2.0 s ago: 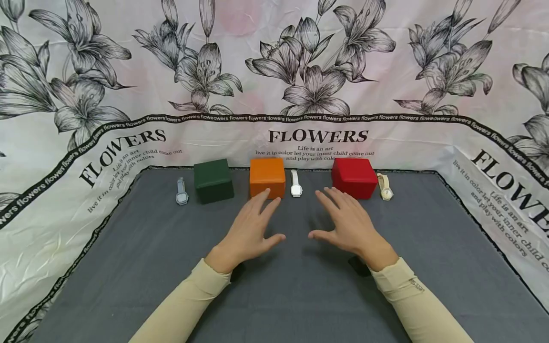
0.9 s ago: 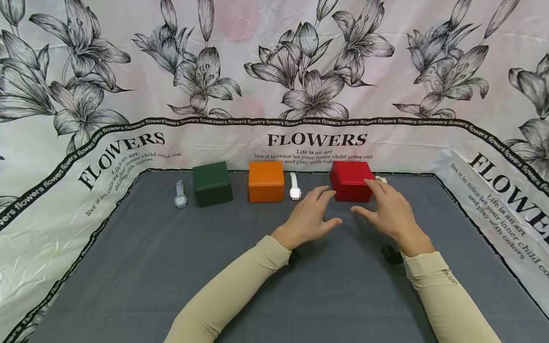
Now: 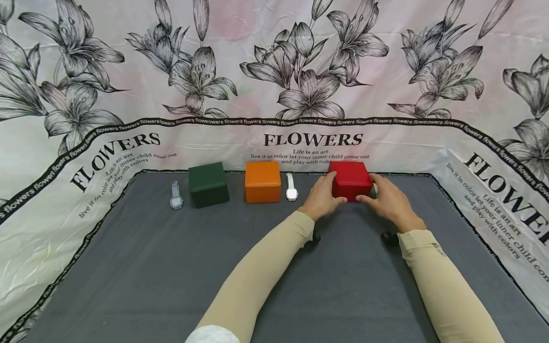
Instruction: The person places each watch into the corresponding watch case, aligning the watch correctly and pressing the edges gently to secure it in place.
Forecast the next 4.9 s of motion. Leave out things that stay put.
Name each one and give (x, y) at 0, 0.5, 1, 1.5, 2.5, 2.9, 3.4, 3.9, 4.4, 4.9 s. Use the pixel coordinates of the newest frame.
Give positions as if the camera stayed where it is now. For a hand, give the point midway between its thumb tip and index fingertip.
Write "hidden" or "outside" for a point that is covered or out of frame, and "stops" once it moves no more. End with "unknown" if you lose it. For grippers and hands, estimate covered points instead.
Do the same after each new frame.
red watch box: (350, 181) (350, 181) (350, 182) (348, 188) (339, 200) (334, 202) stops
left hand: (344, 186) (343, 183) (342, 183) (339, 186) (328, 199) (323, 200) (320, 202) (319, 208) stops
right hand: (366, 186) (365, 184) (365, 184) (362, 193) (352, 207) (347, 209) stops

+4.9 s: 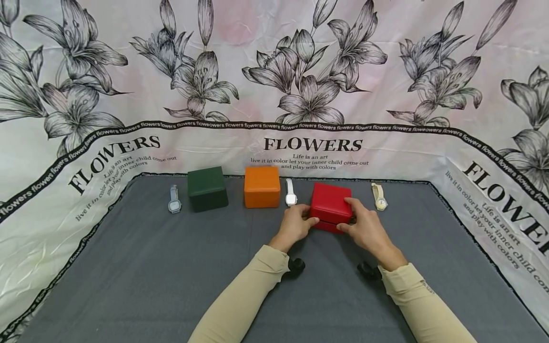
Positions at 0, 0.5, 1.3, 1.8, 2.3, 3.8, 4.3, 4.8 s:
red watch box: (331, 207) (331, 207) (330, 205) (332, 202) (332, 201) (332, 197) stops
left hand: (320, 213) (319, 212) (319, 210) (319, 208) (319, 209) (319, 211) (320, 208) (324, 197)
right hand: (345, 211) (346, 210) (345, 205) (348, 195) (346, 192) (350, 168) (358, 167) (372, 179)

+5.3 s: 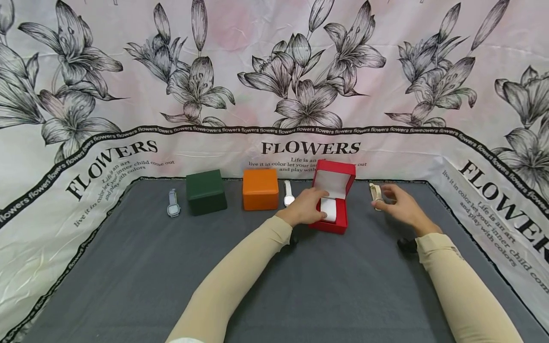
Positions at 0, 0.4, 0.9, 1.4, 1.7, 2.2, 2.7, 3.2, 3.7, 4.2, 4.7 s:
gold watch with cream strap: (377, 197) (377, 205) (379, 207) (376, 204) (376, 202) (369, 201) (358, 205) (347, 212) (339, 211) (334, 213) (325, 214)
white watch cushion: (329, 210) (328, 213) (328, 214) (329, 211) (330, 209) (332, 204) (329, 205) (331, 219) (326, 220) (323, 220) (316, 216)
left hand: (332, 205) (332, 210) (333, 211) (333, 210) (334, 208) (334, 203) (332, 204) (333, 216) (327, 218) (325, 217) (319, 212)
right hand: (379, 194) (383, 203) (386, 205) (384, 203) (383, 200) (375, 197) (365, 202) (351, 206) (344, 203) (338, 207) (331, 211)

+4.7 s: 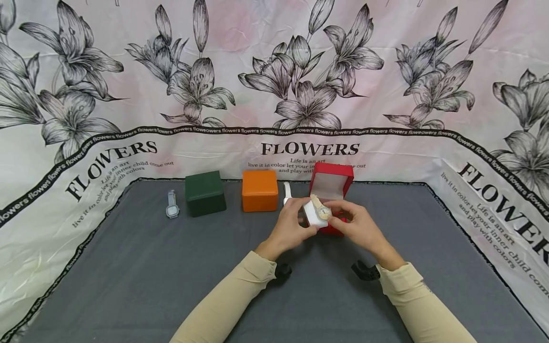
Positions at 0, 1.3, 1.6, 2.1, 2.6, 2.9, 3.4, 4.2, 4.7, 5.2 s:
gold watch with cream strap: (323, 211) (324, 209) (325, 209) (324, 208) (322, 212) (323, 219) stops

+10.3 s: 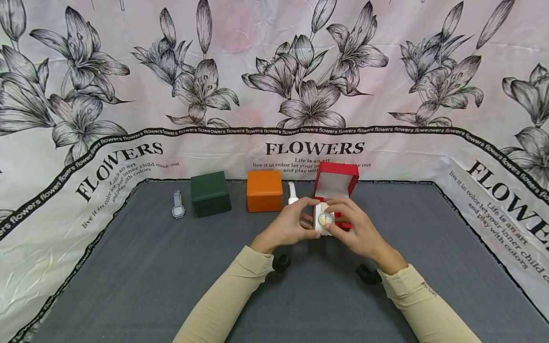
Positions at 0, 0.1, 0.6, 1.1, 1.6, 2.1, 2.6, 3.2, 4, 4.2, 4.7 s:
gold watch with cream strap: (326, 220) (326, 220) (326, 219) (326, 218) (325, 215) (328, 211) (334, 206) stops
white watch cushion: (323, 220) (323, 220) (325, 221) (324, 221) (324, 216) (327, 213) (333, 208) stops
left hand: (324, 220) (324, 220) (325, 221) (325, 220) (324, 216) (327, 211) (333, 206) stops

